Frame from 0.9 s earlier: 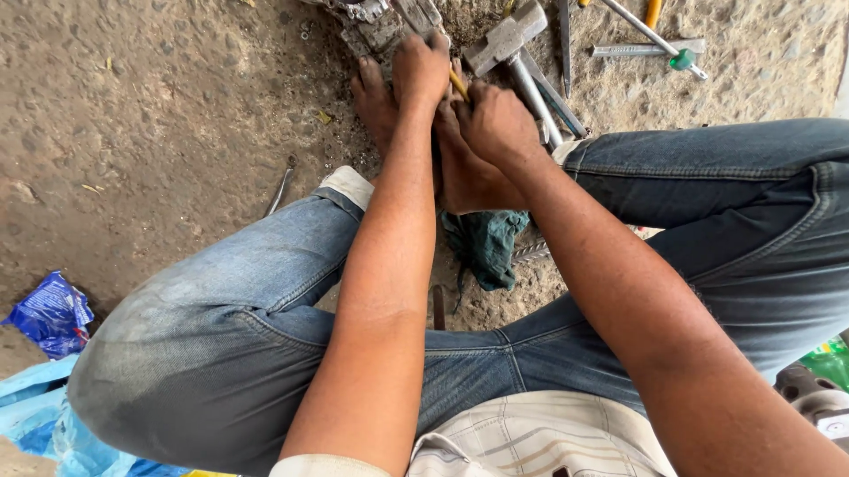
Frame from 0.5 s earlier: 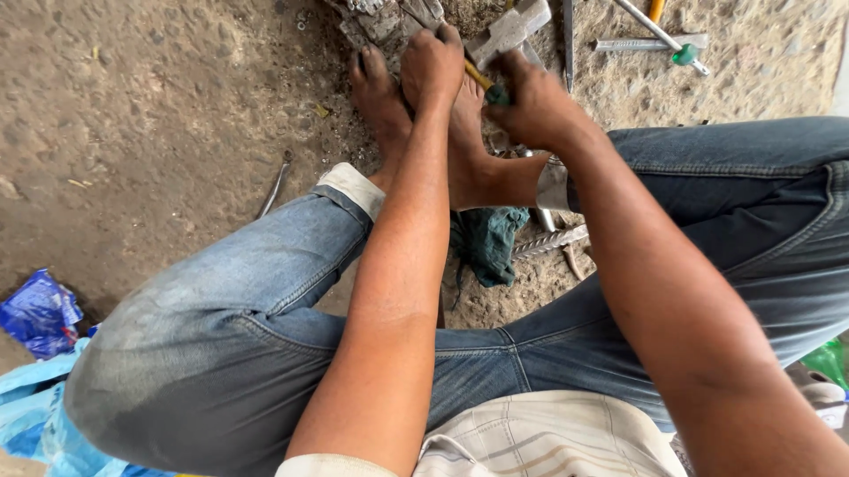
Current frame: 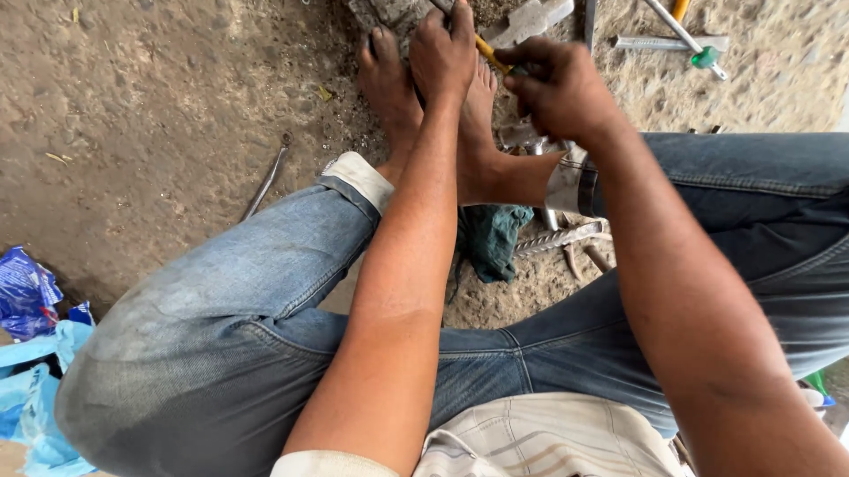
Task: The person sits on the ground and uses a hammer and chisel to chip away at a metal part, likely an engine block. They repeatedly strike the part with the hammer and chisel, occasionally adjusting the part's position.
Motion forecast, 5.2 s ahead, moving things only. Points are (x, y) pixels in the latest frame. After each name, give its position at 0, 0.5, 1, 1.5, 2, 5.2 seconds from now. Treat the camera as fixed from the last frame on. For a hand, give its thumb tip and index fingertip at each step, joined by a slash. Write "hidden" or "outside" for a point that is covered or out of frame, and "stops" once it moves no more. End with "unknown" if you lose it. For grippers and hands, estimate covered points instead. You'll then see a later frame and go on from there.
yellow-shafted screwdriver with green handle: (486, 50) (473, 39) (470, 65) (487, 67) (498, 70) (443, 55)
grey metal engine casing: (390, 11) (386, 19) (395, 19) (405, 15) (420, 7) (420, 7)
left hand: (462, 2)/(459, 28) (455, 7)/(443, 31) (448, 19)/(443, 45) (476, 22)/(449, 16) (419, 45)/(399, 48) unknown
right hand: (508, 80)/(500, 53) (494, 74)/(485, 50) (482, 111)/(485, 79) (475, 89)/(482, 68) (499, 94)/(497, 75) (467, 73)/(461, 53)

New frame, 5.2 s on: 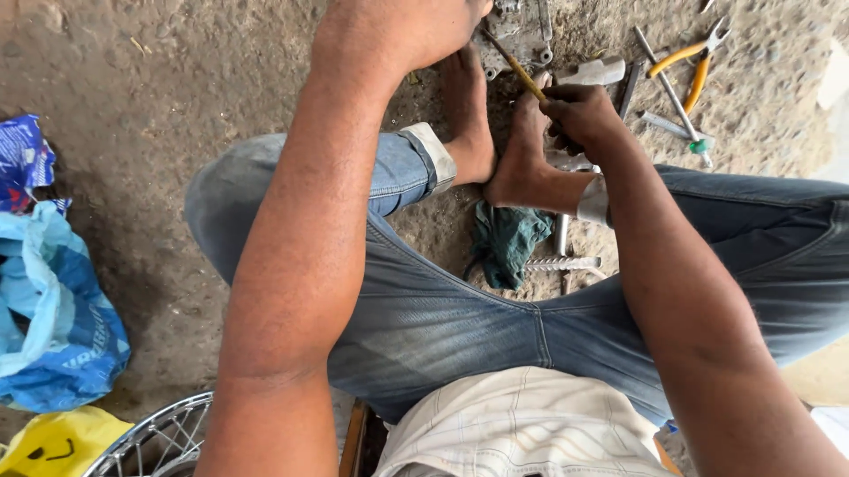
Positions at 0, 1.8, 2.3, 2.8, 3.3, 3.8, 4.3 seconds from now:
yellow-shafted screwdriver with green handle: (529, 83) (497, 57) (549, 75) (558, 101) (550, 98) (523, 98) (491, 97)
right hand: (544, 103)/(542, 89) (503, 78)/(504, 71) (570, 94)/(585, 85) (573, 130)/(578, 119) (554, 124)/(563, 113) (521, 142)/(550, 113) (468, 125)/(495, 98)

